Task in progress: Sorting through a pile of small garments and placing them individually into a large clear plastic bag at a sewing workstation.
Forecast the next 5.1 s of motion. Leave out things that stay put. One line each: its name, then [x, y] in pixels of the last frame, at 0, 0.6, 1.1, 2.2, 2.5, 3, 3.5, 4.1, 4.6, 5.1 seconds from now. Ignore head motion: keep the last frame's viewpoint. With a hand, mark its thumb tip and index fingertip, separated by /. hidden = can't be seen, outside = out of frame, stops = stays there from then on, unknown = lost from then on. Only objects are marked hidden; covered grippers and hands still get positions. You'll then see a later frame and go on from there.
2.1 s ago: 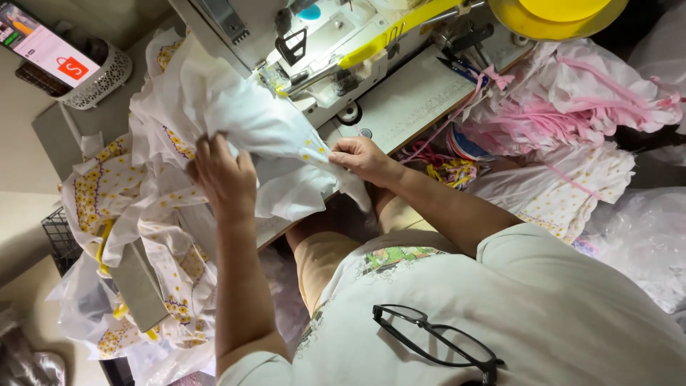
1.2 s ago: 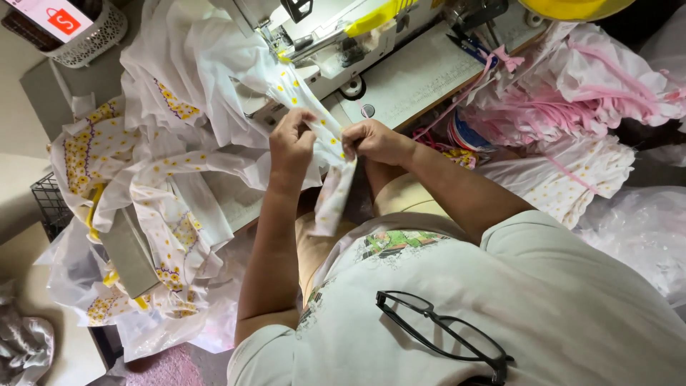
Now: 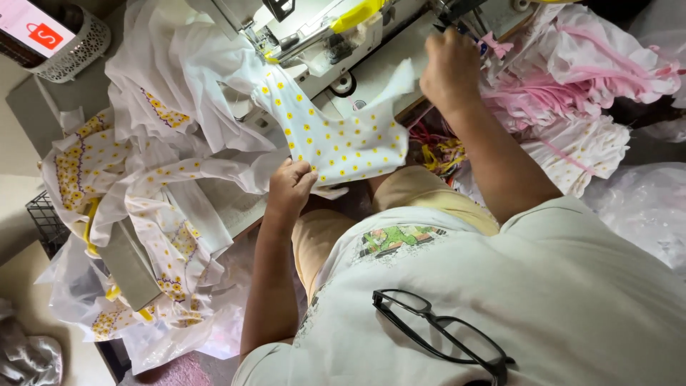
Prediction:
white garment with yellow dots: [295, 116] [275, 121] [229, 94] [193, 63] [239, 113] [247, 146] [213, 160] [235, 136] [247, 107] [250, 117]
left hand: [313, 175]/[299, 186] [279, 179]/[286, 165] [205, 60]/[197, 45] [187, 91]/[188, 61] [276, 138]/[276, 124] [331, 223]/[322, 235] [269, 186]/[270, 189] [277, 102]/[258, 73] [268, 114]/[272, 104] [316, 138]/[301, 102]
right hand: [430, 71]/[422, 64] [328, 124]/[327, 133] [307, 107]/[310, 116] [293, 104]/[281, 84] [293, 155]/[289, 147] [330, 140]/[332, 135] [284, 189]/[274, 169] [325, 140]/[323, 144] [336, 108]/[343, 112] [337, 117]/[342, 122]

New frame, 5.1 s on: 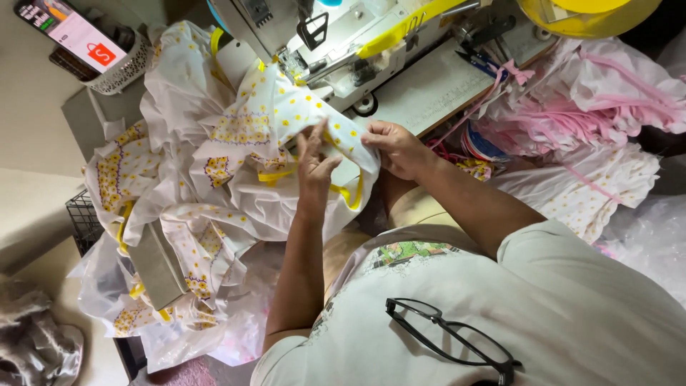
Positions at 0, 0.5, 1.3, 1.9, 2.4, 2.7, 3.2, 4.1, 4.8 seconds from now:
white garment with yellow dots: [279, 134] [282, 134] [278, 136] [241, 109] [215, 127] [221, 133] [221, 133] [221, 133] hidden
white garment with yellow dots: [204, 241] [204, 241] [204, 241] [204, 241] [204, 241] [200, 221] [251, 242] [234, 207] [253, 133]
left hand: [338, 156]/[326, 122] [279, 90]/[264, 69] [297, 200]/[300, 188] [199, 73]/[202, 55] [108, 168]/[98, 147] [162, 225]/[159, 219] [246, 283]/[247, 273] [187, 239]/[184, 232] [239, 134]/[223, 120]
right hand: [359, 136]/[364, 141] [336, 141]/[338, 148] [362, 154]/[351, 135] [314, 100]/[307, 104] [283, 198]/[285, 199] [250, 213]/[253, 212] [267, 176]/[256, 171] [305, 181]/[288, 170] [334, 156]/[322, 125]

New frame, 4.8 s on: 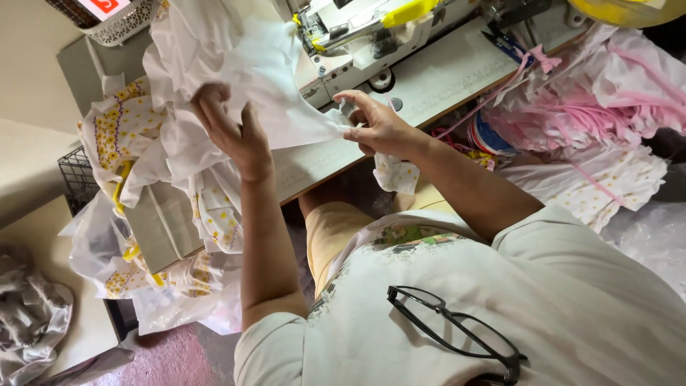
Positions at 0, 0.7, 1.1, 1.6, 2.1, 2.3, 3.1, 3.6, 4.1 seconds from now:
white garment with yellow dots: [263, 102] [260, 87] [265, 74] [268, 86] [279, 88] [276, 92] [274, 69] [309, 91] [297, 97]
left hand: [249, 100]/[233, 84] [324, 92]/[311, 63] [308, 77]/[299, 51] [313, 122]/[291, 84] [324, 143]/[297, 89] [333, 149]/[311, 102] [281, 68]/[279, 38] [323, 170]/[332, 166] [314, 162]/[313, 147]
right hand: [344, 133]/[334, 100] [357, 134]/[353, 135] [354, 113]/[359, 120] [352, 141]/[345, 157] [340, 123]/[347, 128] [368, 150]/[373, 153] [342, 107]/[346, 101] [449, 106]/[448, 109] [348, 106]/[349, 116]

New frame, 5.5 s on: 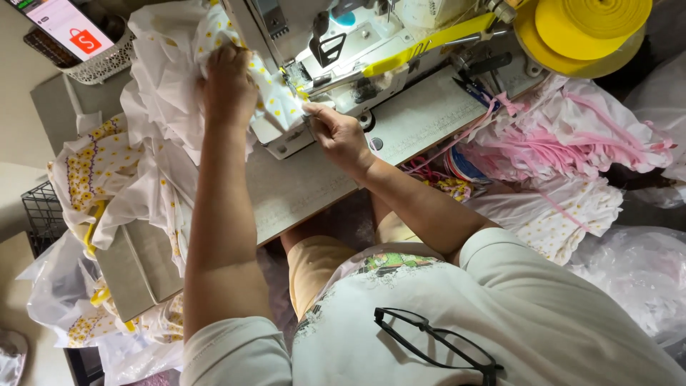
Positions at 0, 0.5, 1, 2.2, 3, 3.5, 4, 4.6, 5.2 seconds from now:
white garment with yellow dots: [209, 80] [239, 134] [272, 170] [253, 171] [275, 146] [275, 149] [270, 141] [252, 141] [265, 152]
left hand: [241, 73]/[249, 58] [257, 195]/[270, 191] [337, 251]/[330, 253] [301, 133]/[289, 108] [324, 151]/[307, 131] [330, 164]/[322, 138] [285, 111]/[276, 91] [329, 184]/[324, 159] [293, 201]/[289, 197]
right hand: [310, 121]/[304, 105] [315, 148]/[303, 147] [407, 145]/[411, 141] [348, 168]/[347, 172] [350, 144]/[352, 148] [352, 142]/[355, 146] [343, 166]/[343, 166] [317, 147]/[316, 137] [345, 137]/[332, 118]

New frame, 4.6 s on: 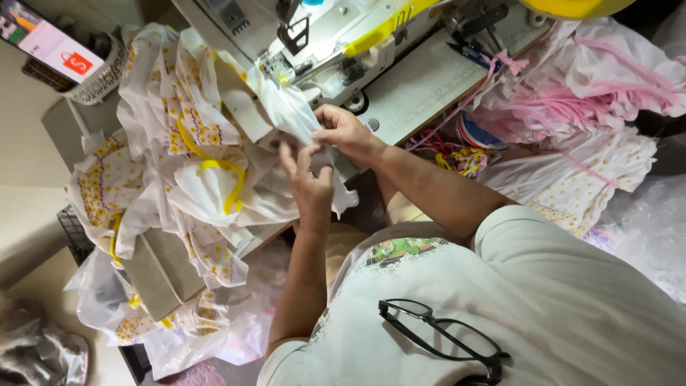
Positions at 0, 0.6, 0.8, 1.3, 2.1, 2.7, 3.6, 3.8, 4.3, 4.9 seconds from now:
white garment with yellow dots: [241, 139] [255, 149] [255, 146] [238, 149] [212, 163] [194, 122] [157, 132] stops
white garment with yellow dots: [209, 244] [209, 244] [209, 244] [209, 244] [209, 244] [109, 245] [280, 159] [287, 161] [288, 162] [280, 154]
left hand: [325, 173]/[317, 149] [291, 194]/[286, 191] [288, 197]/[290, 188] [260, 158]/[257, 135] [162, 210]/[138, 199] [23, 272]/[1, 285] [239, 92]/[236, 79] [251, 111]/[257, 99] [284, 125]/[278, 99] [294, 114]/[274, 91]
right hand: [308, 137]/[306, 127] [334, 123]/[319, 106] [333, 137]/[320, 113] [318, 116]/[309, 109] [285, 202]/[272, 201] [190, 176]/[195, 162] [308, 175]/[308, 173] [321, 151]/[321, 154] [334, 151]/[337, 156] [339, 143]/[337, 147]

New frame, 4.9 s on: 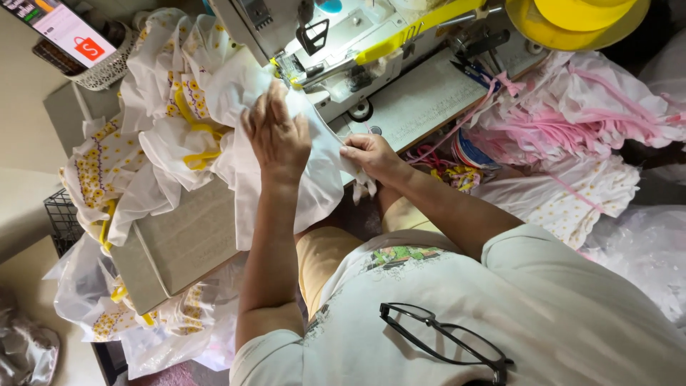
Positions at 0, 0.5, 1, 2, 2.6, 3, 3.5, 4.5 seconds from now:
white garment with yellow dots: [284, 155] [261, 121] [263, 112] [279, 120] [258, 107] [243, 86] [226, 76] [316, 135]
left hand: [301, 117]/[284, 94] [247, 137]/[228, 121] [322, 181]/[324, 177] [315, 207]/[324, 194] [252, 109]/[250, 98] [269, 106]/[263, 86] [262, 87]/[253, 66] [297, 212]/[293, 208]
right hand: [342, 149]/[339, 153] [330, 145]/[332, 155] [325, 150]/[323, 139] [350, 162]/[346, 169] [320, 123]/[321, 132] [323, 127]/[323, 133] [308, 116]/[299, 107] [409, 115]/[432, 123]

